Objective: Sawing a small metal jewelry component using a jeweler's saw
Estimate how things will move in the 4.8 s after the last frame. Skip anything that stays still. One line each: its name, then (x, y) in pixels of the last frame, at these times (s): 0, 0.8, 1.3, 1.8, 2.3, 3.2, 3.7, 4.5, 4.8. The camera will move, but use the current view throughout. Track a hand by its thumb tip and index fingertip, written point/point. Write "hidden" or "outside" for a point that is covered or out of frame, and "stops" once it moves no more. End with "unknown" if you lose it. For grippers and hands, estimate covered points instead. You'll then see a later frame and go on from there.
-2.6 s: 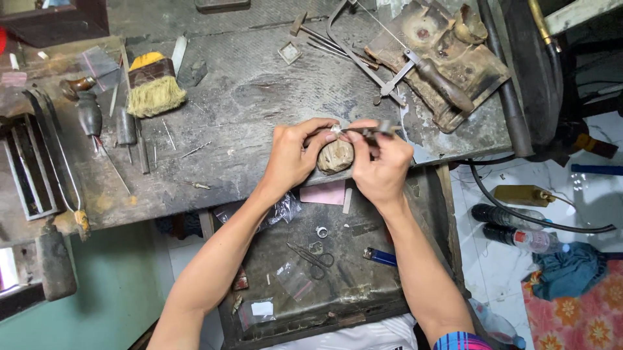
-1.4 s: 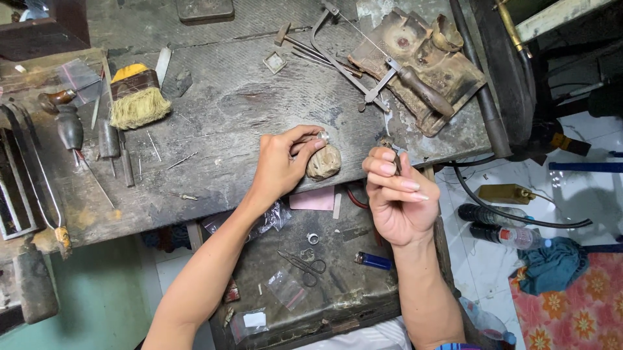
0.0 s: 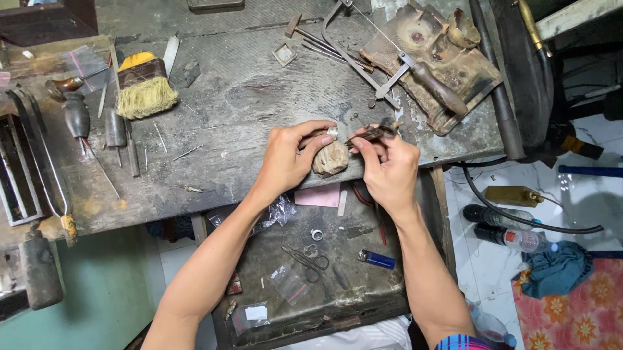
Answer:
metal spring dividers: (375, 133) (366, 127) stops
right hand: (357, 137)/(358, 132) (349, 129)/(346, 129) (347, 133)/(344, 130) (345, 129)/(344, 127) (349, 128)/(346, 128) (349, 124)/(348, 123) (347, 128)/(342, 128) (348, 126)/(343, 124) (349, 126)/(344, 122)

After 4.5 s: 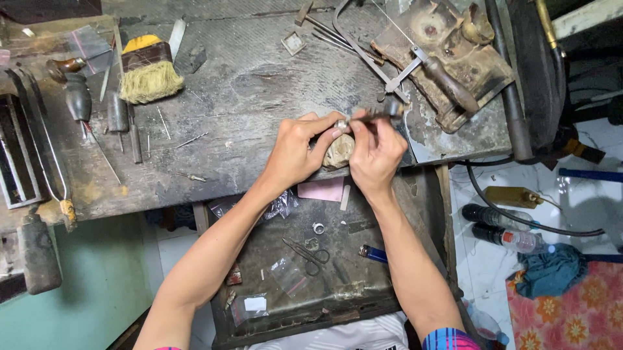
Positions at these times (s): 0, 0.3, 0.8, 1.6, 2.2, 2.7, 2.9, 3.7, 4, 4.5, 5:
right hand: (358, 119)/(353, 117) (360, 119)/(355, 114) (357, 122)/(357, 119) (353, 126)/(351, 121) (355, 120)/(351, 119) (353, 122)/(351, 122) (353, 120)/(351, 121) (355, 120)/(353, 121) (357, 120)/(353, 121) (366, 115)/(365, 109) (362, 118)/(362, 112)

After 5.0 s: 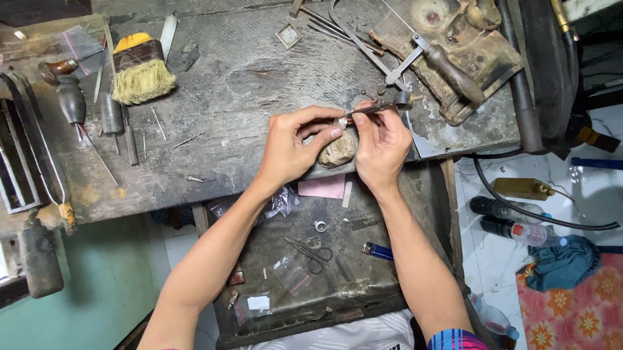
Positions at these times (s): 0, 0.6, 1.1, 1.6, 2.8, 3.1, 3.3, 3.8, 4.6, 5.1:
left hand: (341, 130)/(344, 113) (339, 129)/(339, 118) (340, 126)/(337, 126) (339, 125)/(336, 124) (337, 126)/(339, 108) (343, 131)/(331, 126) (340, 131)/(335, 123) stops
right hand: (360, 112)/(360, 107) (360, 115)/(358, 111) (358, 115)/(356, 113) (351, 120)/(350, 119) (359, 119)/(362, 111) (360, 120)/(362, 113) (363, 119)/(368, 111) (361, 121)/(363, 117) (358, 118)/(357, 114) (357, 118)/(358, 113)

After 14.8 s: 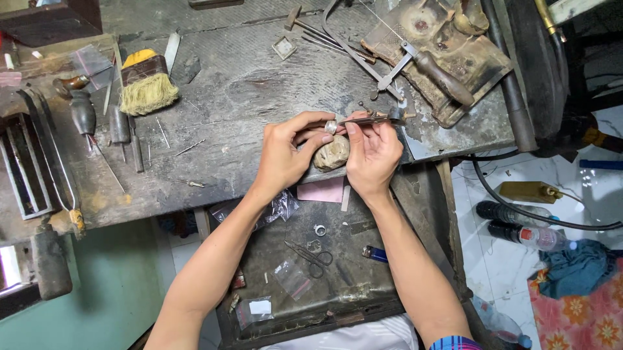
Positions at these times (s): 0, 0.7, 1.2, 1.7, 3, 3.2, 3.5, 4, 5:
left hand: (332, 135)/(334, 116) (331, 133)/(332, 116) (332, 137)/(332, 119) (332, 137)/(329, 114) (331, 135)/(331, 124) stops

